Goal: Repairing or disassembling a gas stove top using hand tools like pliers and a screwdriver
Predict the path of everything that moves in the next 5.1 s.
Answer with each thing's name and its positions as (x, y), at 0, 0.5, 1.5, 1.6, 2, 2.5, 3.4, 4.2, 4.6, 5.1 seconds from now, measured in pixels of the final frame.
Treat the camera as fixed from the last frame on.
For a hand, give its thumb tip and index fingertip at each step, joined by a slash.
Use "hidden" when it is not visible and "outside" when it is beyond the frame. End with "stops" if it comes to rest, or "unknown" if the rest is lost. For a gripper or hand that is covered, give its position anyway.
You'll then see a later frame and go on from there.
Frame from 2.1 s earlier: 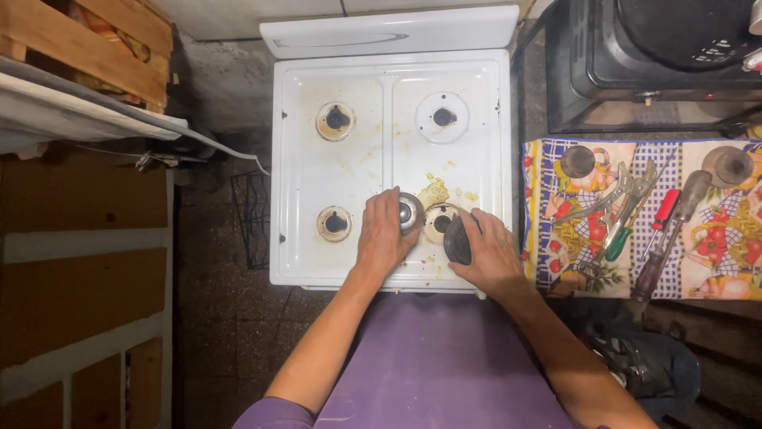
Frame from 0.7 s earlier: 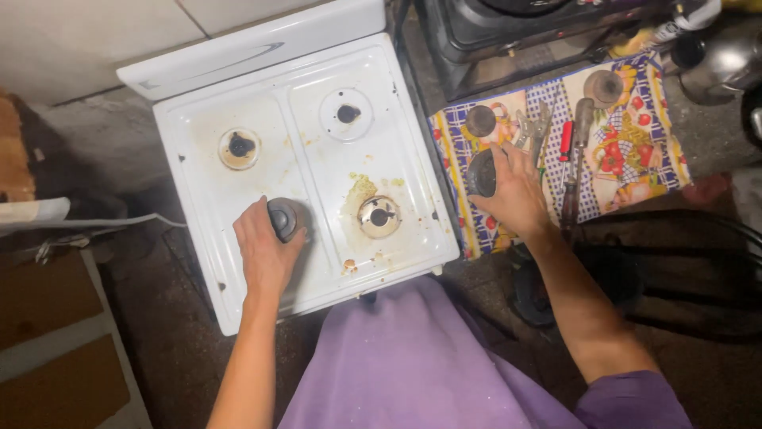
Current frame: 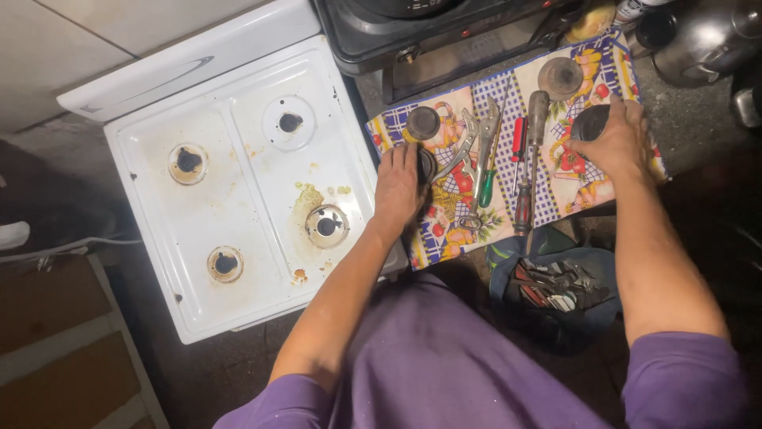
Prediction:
red-handled screwdriver: (517, 154) (517, 154) (523, 161) (504, 183) (370, 259) (116, 337) (162, 354) (151, 297) (35, 219) (38, 186)
left hand: (426, 183)/(411, 143) (431, 171)/(407, 133) (371, 305)/(369, 287) (340, 314)/(338, 298) (258, 323)/(258, 306) (133, 339)/(119, 326) (150, 305)/(151, 303) (118, 292)/(118, 288) (74, 228)/(72, 218) (70, 185)/(79, 181)
right hand: (566, 145)/(617, 94) (561, 142)/(602, 88) (516, 156)/(527, 168) (501, 177)/(508, 186) (382, 245)/(375, 244) (136, 337)/(136, 325) (180, 356)/(183, 342) (168, 293)/(169, 283) (55, 218)/(59, 209) (49, 183)/(65, 177)

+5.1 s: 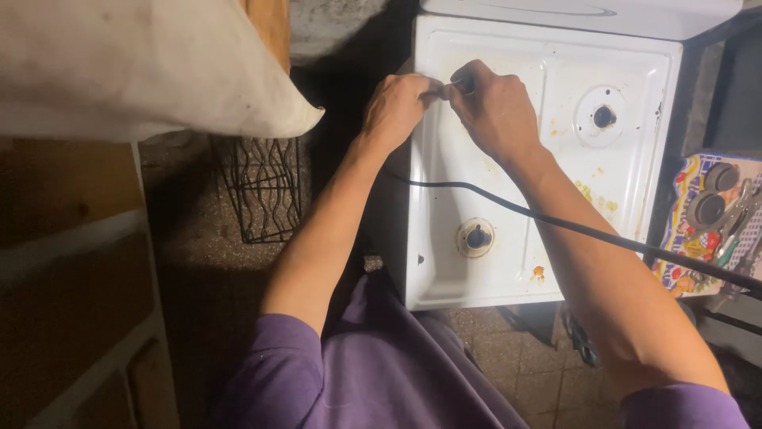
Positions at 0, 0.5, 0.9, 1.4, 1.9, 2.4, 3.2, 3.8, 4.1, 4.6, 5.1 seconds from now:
left hand: (440, 93)/(447, 92) (449, 95)/(447, 92) (432, 96)/(440, 95) (435, 98)/(439, 97) (430, 97)/(431, 97) (440, 96)/(438, 98) (426, 100)/(424, 105) (447, 99)/(437, 99) (443, 97)/(437, 100) (437, 101)/(436, 103) (445, 100)/(432, 103)
right hand: (452, 87)/(463, 86) (470, 94)/(476, 107) (463, 88)/(464, 96) (470, 89)/(465, 108) (454, 84)/(450, 95) (458, 86)/(471, 103) (458, 92)/(459, 105) (460, 89)/(471, 95) (457, 85)/(472, 94) (455, 88)/(468, 97) (451, 90)/(474, 91)

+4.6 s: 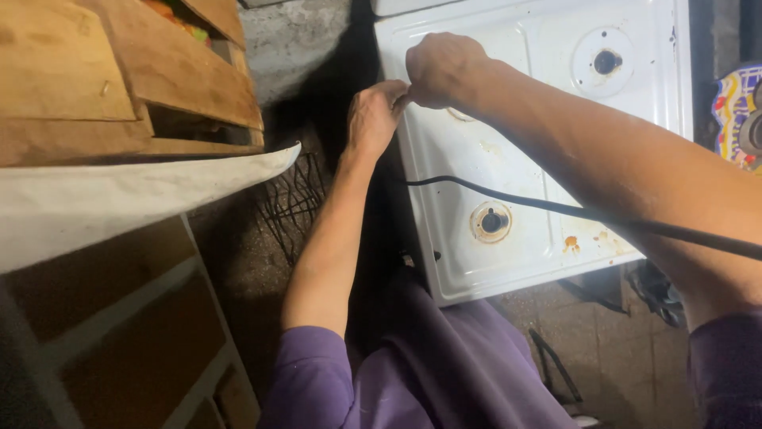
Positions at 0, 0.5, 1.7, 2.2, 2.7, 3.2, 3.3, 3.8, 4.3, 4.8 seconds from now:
right hand: (416, 88)/(434, 92) (412, 91)/(438, 84) (422, 96)/(439, 91) (401, 101)/(422, 81) (420, 94)/(444, 98) (410, 100)/(434, 91) (407, 111)/(435, 89) (403, 107)/(446, 92) (415, 88)/(439, 88) (414, 89)/(433, 84)

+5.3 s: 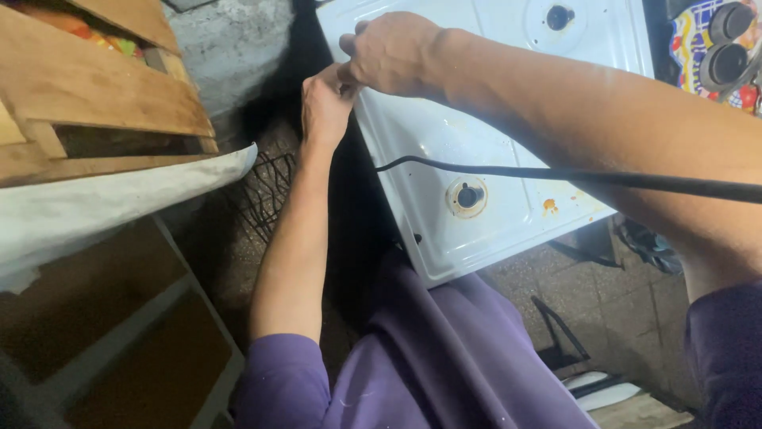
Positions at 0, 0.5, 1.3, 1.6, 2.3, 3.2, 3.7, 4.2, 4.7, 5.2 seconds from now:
red-handled screwdriver: hidden hidden (623, 235) (623, 258) (636, 258) (478, 247) (660, 219) (725, 145) (732, 139) (697, 147)
left hand: (365, 79)/(358, 82) (365, 91)/(353, 91) (380, 79)/(362, 85) (363, 92)/(360, 85) (374, 86)/(372, 90) (430, 259)/(429, 246) (451, 240)/(437, 242) (629, 191)/(623, 189) (664, 147)/(670, 139) (661, 122)/(666, 123)
right hand: (370, 68)/(351, 70) (368, 66)/(359, 59) (652, 239)/(645, 233) (651, 267)/(644, 261) (667, 264)/(661, 257) (490, 269)/(485, 252) (689, 231)/(692, 219) (744, 148)/(750, 139) (756, 136)/(761, 132) (714, 147)/(717, 153)

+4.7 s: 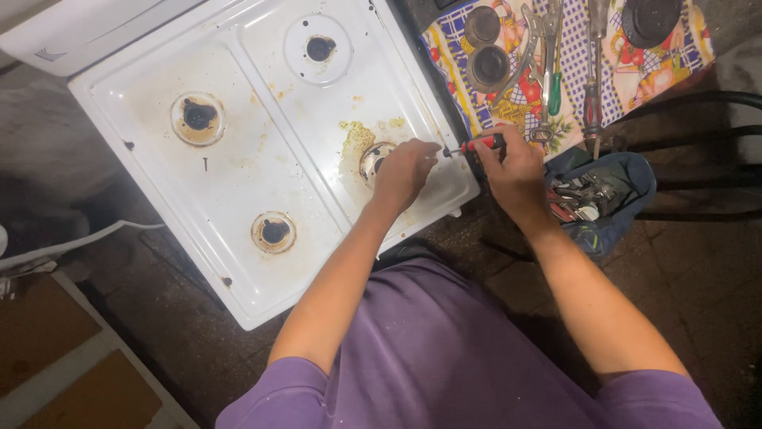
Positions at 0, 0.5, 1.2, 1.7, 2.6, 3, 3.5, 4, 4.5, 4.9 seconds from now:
red-handled screwdriver: (472, 145) (467, 153) (453, 149) (457, 155) (463, 155) (516, 186) (513, 99) stops
dark maroon-handled screwdriver: (592, 117) (592, 117) (592, 117) (592, 117) (592, 117) (592, 117) (592, 117) (589, 129) (529, 224) (519, 195)
left hand: (433, 159)/(440, 150) (430, 134)/(440, 133) (363, 210)/(371, 203) (366, 219)/(369, 215) (383, 224)/(379, 220) (399, 231)/(394, 230) (422, 231)/(420, 225) (481, 210)/(478, 202) (477, 168)/(484, 158) (456, 202)/(463, 202)
right hand: (477, 142)/(484, 137) (465, 154)/(480, 158) (453, 151)/(468, 149) (449, 153)/(467, 154) (461, 160)/(478, 159) (506, 193)/(514, 191) (546, 121)/(568, 97) (597, 141)/(593, 134) (543, 240)/(528, 222) (512, 209)/(512, 203)

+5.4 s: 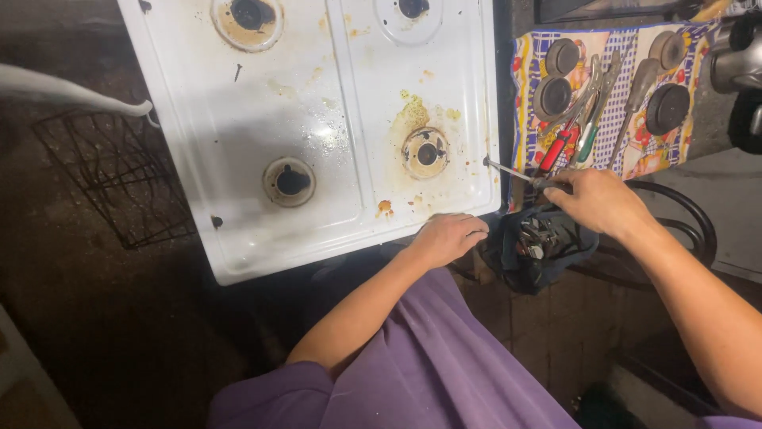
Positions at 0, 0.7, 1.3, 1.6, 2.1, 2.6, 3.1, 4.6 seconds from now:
dark maroon-handled screwdriver: (548, 185) (548, 182) (544, 173) (545, 173) (537, 175) stops
left hand: (484, 234)/(485, 232) (482, 234)/(483, 232) (486, 225)/(488, 223) (487, 225)/(489, 224) (527, 195)/(521, 162) (520, 186)/(520, 154) (522, 184)/(532, 159) (515, 171)/(520, 159)
right hand: (549, 191)/(552, 183) (548, 187)/(548, 184) (538, 169)/(544, 182) (543, 170)/(546, 178) (539, 175)/(544, 185) (531, 172)/(535, 172) (538, 181)/(550, 177) (532, 172)/(549, 176)

